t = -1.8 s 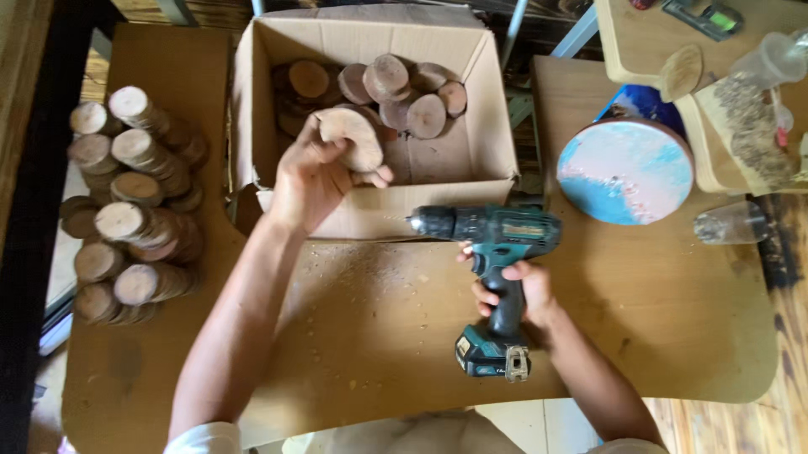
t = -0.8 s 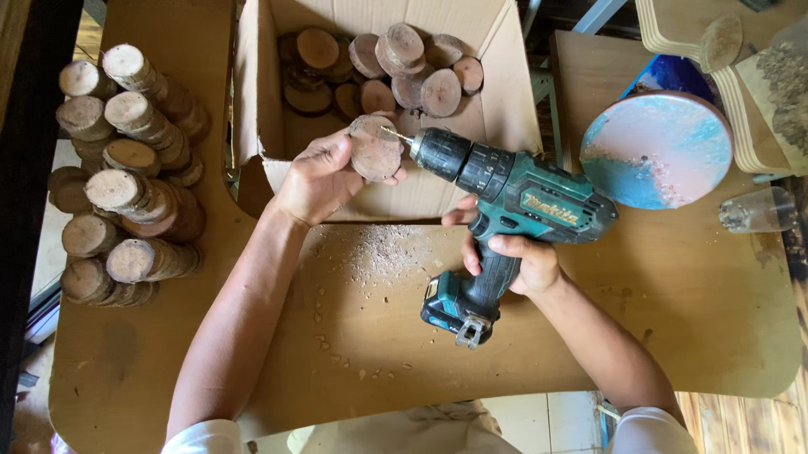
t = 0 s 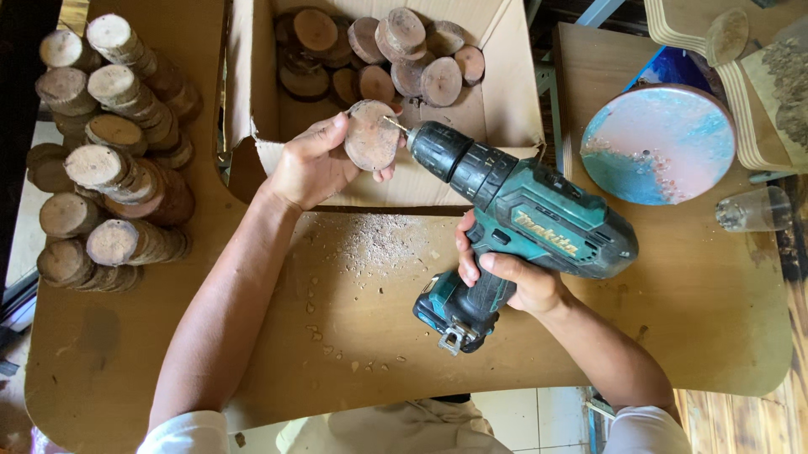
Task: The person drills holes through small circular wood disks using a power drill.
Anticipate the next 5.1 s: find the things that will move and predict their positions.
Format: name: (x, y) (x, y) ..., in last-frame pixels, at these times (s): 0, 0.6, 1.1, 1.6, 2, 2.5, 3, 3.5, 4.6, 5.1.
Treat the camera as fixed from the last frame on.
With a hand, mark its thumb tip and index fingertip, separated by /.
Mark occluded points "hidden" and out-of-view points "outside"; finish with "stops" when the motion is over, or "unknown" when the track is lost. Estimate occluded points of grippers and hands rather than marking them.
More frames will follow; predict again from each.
teal cordless power drill: (515, 230) (497, 249) (496, 250) (504, 247) (508, 246) (507, 240) (509, 238) (510, 235) (538, 227) (567, 218)
round wood disk: (371, 135) (369, 131) (364, 127) (365, 141) (371, 153) (374, 156) (375, 160) (374, 163) (366, 161) (358, 143)
left hand: (342, 113)/(398, 117) (339, 114)/(383, 106) (336, 110)/(381, 107) (334, 114)/(386, 132) (351, 115)/(391, 146) (360, 117)/(391, 145) (365, 118)/(396, 154) (367, 124)/(395, 164) (357, 119)/(388, 149) (335, 110)/(379, 114)
right hand: (484, 261)/(460, 224) (473, 293)/(452, 256) (471, 293)/(451, 264) (480, 294)/(453, 260) (486, 295)/(454, 262) (487, 292)/(453, 261) (485, 289)/(455, 260) (487, 286)/(457, 261) (512, 283)/(480, 245) (536, 274)/(502, 231)

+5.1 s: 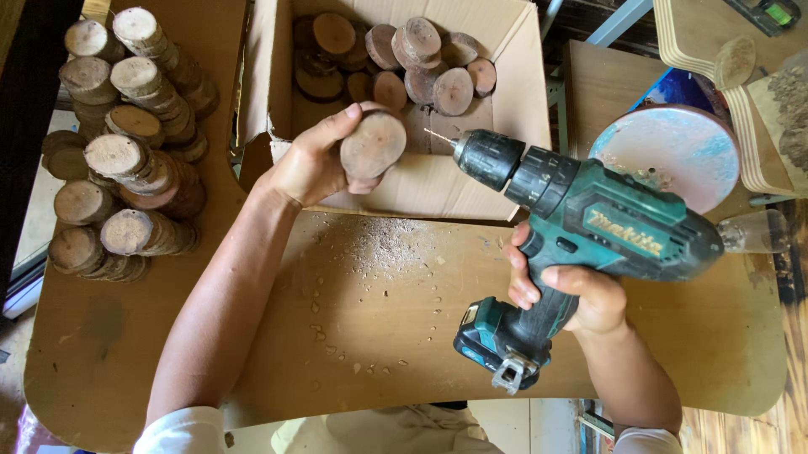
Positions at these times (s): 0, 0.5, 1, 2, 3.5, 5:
teal cordless power drill: (577, 230) (567, 259) (563, 256) (542, 223) (532, 209) (531, 203)
round wood disk: (374, 145) (399, 157) (401, 158) (381, 145) (384, 160) (390, 165)
left hand: (354, 112)/(396, 118) (376, 139)/(427, 124) (382, 144)/(426, 128) (379, 175)/(393, 123) (388, 193)/(385, 137) (397, 207)/(393, 146)
right hand: (545, 283)/(512, 239) (532, 309)/(505, 259) (532, 304)/(501, 257) (521, 263)/(484, 228) (520, 242)/(492, 231) (526, 235)/(497, 227)

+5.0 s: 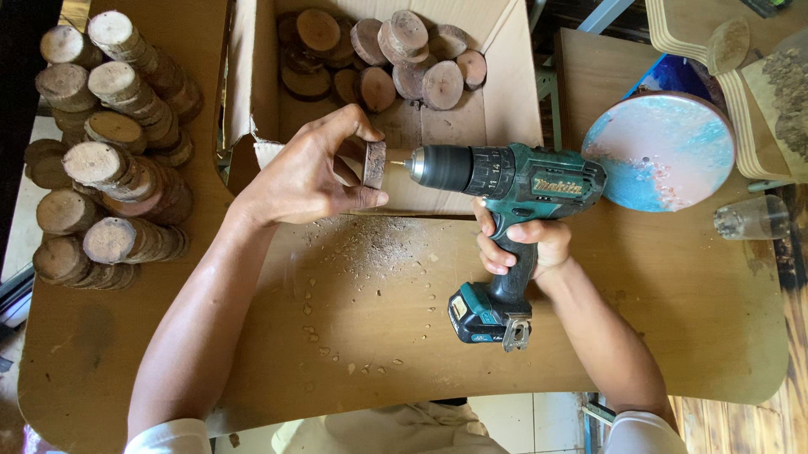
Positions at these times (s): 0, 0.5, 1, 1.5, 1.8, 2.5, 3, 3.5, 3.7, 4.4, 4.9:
teal cordless power drill: (521, 199) (521, 200) (520, 201) (520, 202) (519, 202) (519, 203) (518, 204) (518, 204) (518, 204) (517, 206) (525, 224)
right hand: (517, 232)/(488, 224) (516, 233)/(487, 225) (514, 235)/(485, 227) (514, 235)/(485, 226) (514, 235)/(485, 227) (513, 235)/(483, 227) (511, 236)/(482, 228) (512, 235)/(482, 227) (511, 235)/(482, 228) (512, 237)/(482, 229) (509, 265)/(481, 254)

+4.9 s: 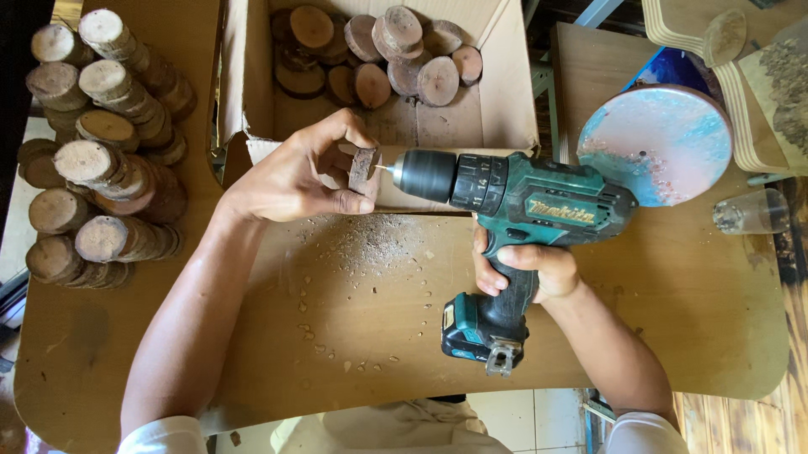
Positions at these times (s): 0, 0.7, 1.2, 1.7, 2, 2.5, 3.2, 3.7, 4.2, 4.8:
teal cordless power drill: (520, 219) (519, 220) (517, 218) (511, 218) (513, 219) (519, 220) (520, 224) (541, 221) (532, 233) (510, 232)
round wood disk: (364, 170) (363, 170) (364, 169) (370, 172) (371, 169) (365, 163) (372, 167) (343, 148) (359, 153) (360, 153)
left hand: (368, 210)/(366, 153) (371, 211)/(367, 156) (374, 212)/(370, 155) (376, 214)/(376, 159) (378, 215)/(376, 154) (367, 198)/(367, 141) (374, 202)/(373, 146) (311, 144)/(368, 106) (326, 143)/(383, 110) (322, 146)/(382, 112)
right hand: (504, 261)/(476, 250) (504, 258)/(478, 252) (503, 256)/(477, 249) (495, 259)/(470, 251) (498, 257)/(471, 250) (503, 258)/(474, 248) (502, 261)/(474, 251) (535, 253)/(501, 235) (528, 263)/(494, 248) (509, 257)/(477, 254)

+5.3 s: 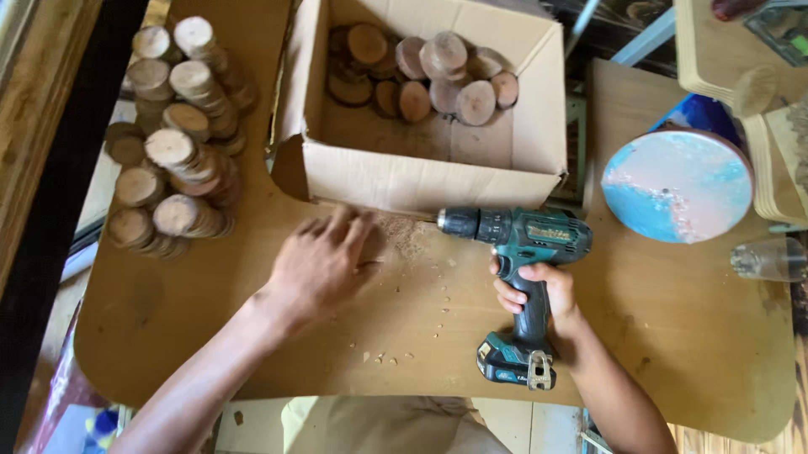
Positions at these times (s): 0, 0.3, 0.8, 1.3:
round wood disk: (366, 242) (285, 270) (274, 246) (274, 246)
left hand: (373, 265)/(373, 219) (301, 295)/(287, 249) (283, 277)/(277, 231) (383, 99)/(380, 67)

